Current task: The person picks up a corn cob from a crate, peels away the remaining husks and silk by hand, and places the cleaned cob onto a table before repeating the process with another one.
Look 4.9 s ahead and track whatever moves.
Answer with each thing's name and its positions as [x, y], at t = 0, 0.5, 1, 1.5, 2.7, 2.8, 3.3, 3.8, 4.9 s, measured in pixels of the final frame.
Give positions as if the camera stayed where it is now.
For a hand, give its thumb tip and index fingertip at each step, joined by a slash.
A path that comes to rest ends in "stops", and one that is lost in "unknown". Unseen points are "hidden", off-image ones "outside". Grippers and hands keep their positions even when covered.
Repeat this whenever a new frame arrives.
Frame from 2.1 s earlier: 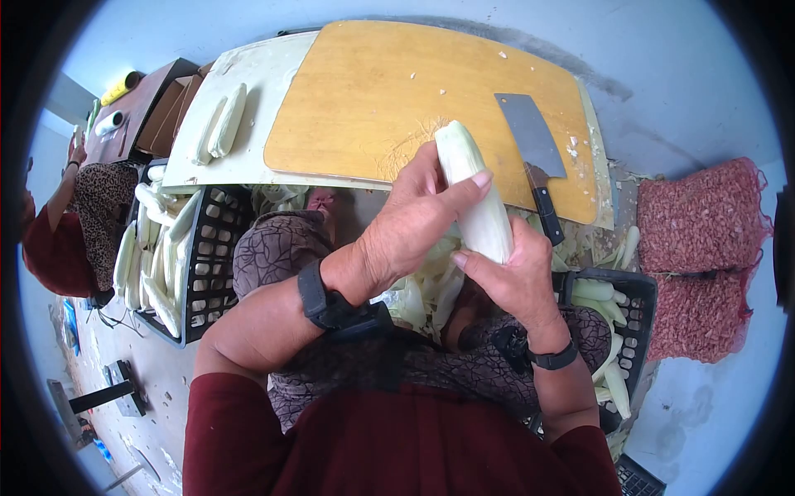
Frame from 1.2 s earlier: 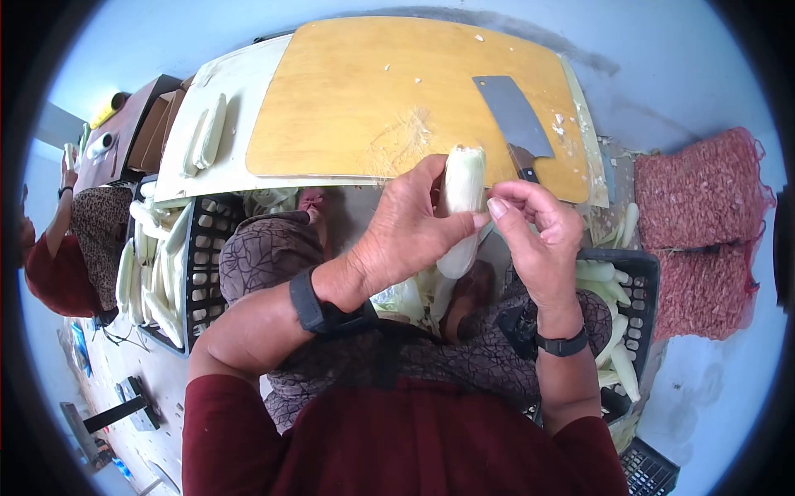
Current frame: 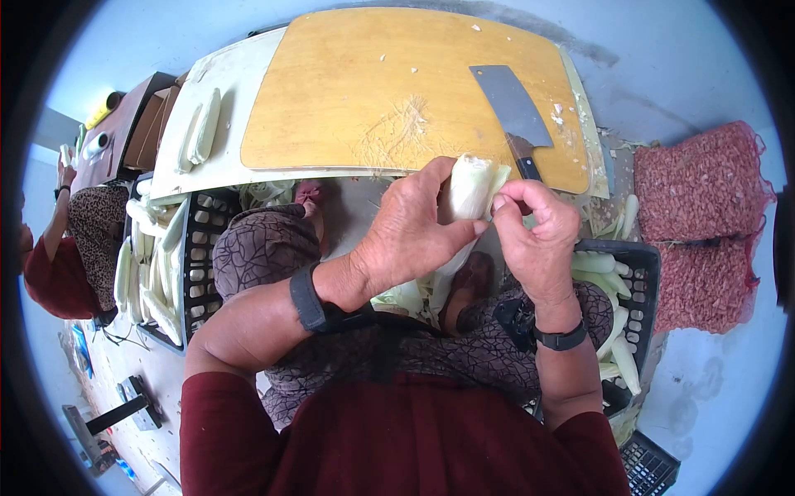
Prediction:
pale corn cob: [470, 201] [453, 199] [418, 156] [372, 110] [350, 110] [366, 116] [400, 157] [454, 186] [161, 136]
corn husk leaf: [496, 190] [502, 190] [536, 180] [568, 158] hidden hidden hidden hidden hidden
left hand: [477, 227]/[457, 182] [468, 200]/[455, 163] [425, 139]/[414, 117] [332, 76]/[348, 75] [331, 76]/[338, 76] [345, 78]/[352, 76] [376, 115]/[395, 120] [466, 197]/[470, 181] [169, 149]/[157, 136]
right hand: [502, 198]/[501, 195] [525, 182]/[516, 182] [585, 171]/[576, 160] [626, 174]/[618, 166] [485, 213]/[480, 215] [490, 203]/[485, 196] [441, 220]/[434, 207] [465, 253]/[464, 242] [623, 289]/[615, 293]

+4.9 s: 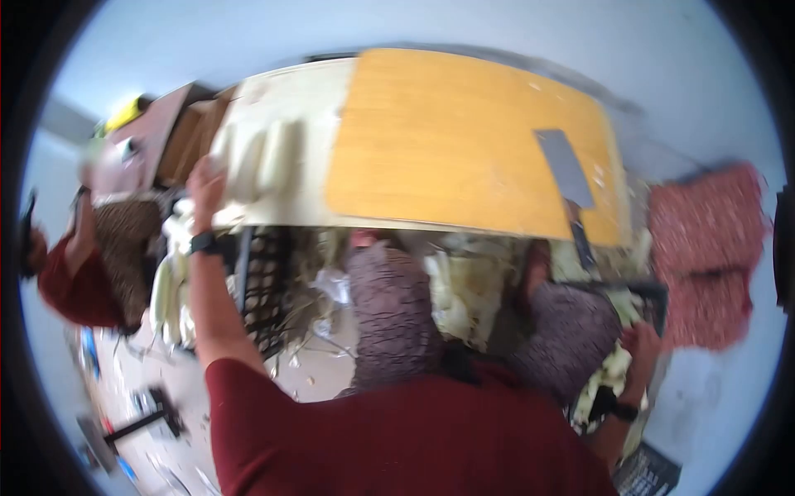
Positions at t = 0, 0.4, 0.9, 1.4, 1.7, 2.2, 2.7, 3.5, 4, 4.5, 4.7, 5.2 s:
pale corn cob: [219, 159] [212, 161] [206, 170] stops
pale corn cob: [637, 382] [637, 382] [637, 382] [637, 382] [635, 382] [638, 380] [677, 306] [538, 227] [538, 232] [554, 228] [567, 230] [574, 229]
left hand: [221, 171]/[206, 155] [204, 169]/[206, 162] [203, 163]/[194, 157] [310, 131]/[313, 121] [481, 168]/[479, 162] [542, 233]/[549, 225] [582, 264]/[577, 242] [537, 229]/[536, 233] [535, 224]/[536, 239] [551, 244]/[548, 235] [562, 265]/[559, 231] [568, 280]/[558, 224]
right hand: [639, 322]/[633, 325] [619, 350]/[610, 355] [596, 372]/[588, 381] [626, 383]/[615, 390] [637, 385]/[627, 388] [643, 380]/[636, 385] [690, 309]/[688, 298] [600, 220]/[579, 236] [623, 227]/[607, 241] [592, 229]/[582, 235] [581, 232]/[574, 231] [567, 240]/[562, 219]

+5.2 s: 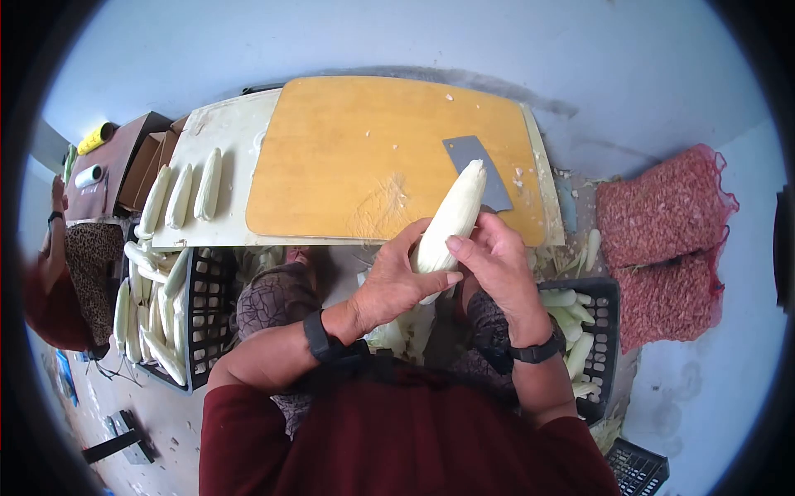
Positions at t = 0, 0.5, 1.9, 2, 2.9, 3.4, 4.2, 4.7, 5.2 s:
pale corn cob: [451, 226] [458, 234] [442, 218] [445, 219] [446, 227] [444, 231] [433, 237] stops
left hand: [458, 279]/[449, 225] [430, 217]/[457, 223] [454, 276]/[459, 230] [452, 274]/[455, 228] [413, 172]/[409, 159] [415, 192]/[411, 174] [403, 187]/[398, 174] [423, 210]/[418, 201] [421, 212]/[417, 203]
right hand: [450, 238]/[452, 219] [472, 226]/[461, 219] [429, 291]/[455, 209] [429, 286]/[454, 211] [444, 288]/[445, 239] [446, 295]/[438, 250] [437, 300]/[434, 252] stops

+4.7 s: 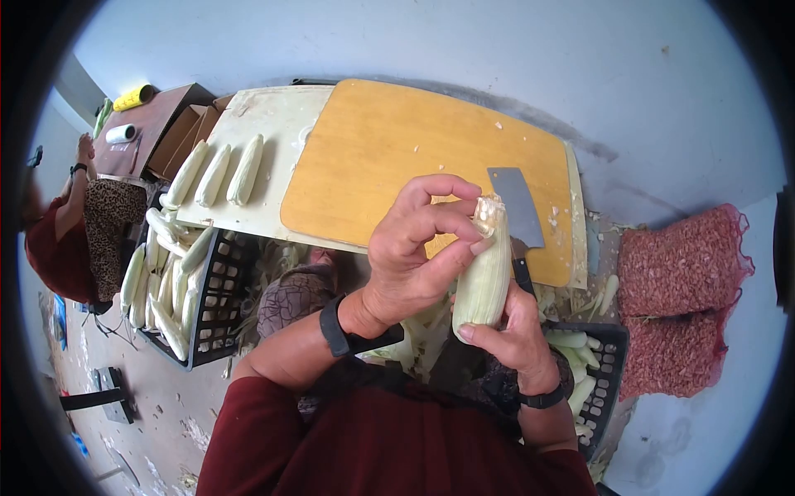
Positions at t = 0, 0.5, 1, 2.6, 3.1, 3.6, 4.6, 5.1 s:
left hand: [474, 242]/[473, 234] [472, 244]/[471, 236] [472, 237]/[469, 198] [449, 196]/[442, 198] [442, 190]/[438, 196] [448, 185]/[454, 192] [460, 206]/[474, 192] [460, 212]/[466, 203]

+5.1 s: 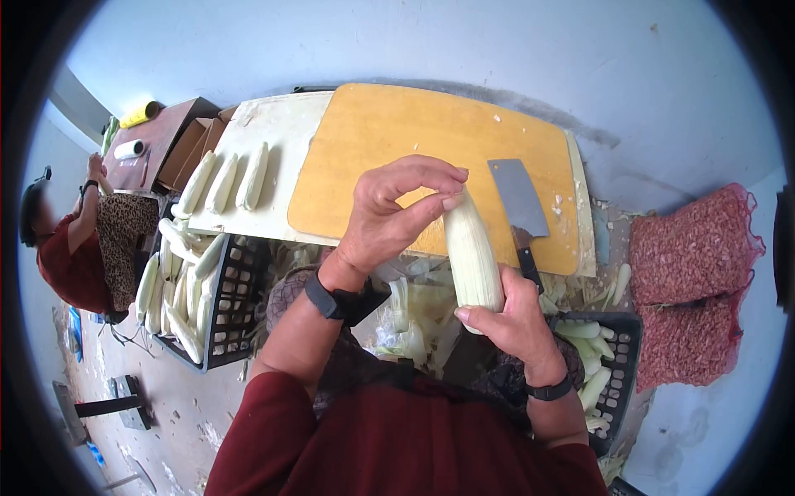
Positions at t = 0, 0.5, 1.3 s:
left hand: [451, 200]/[456, 191] [444, 183]/[441, 188] [434, 171]/[431, 181]

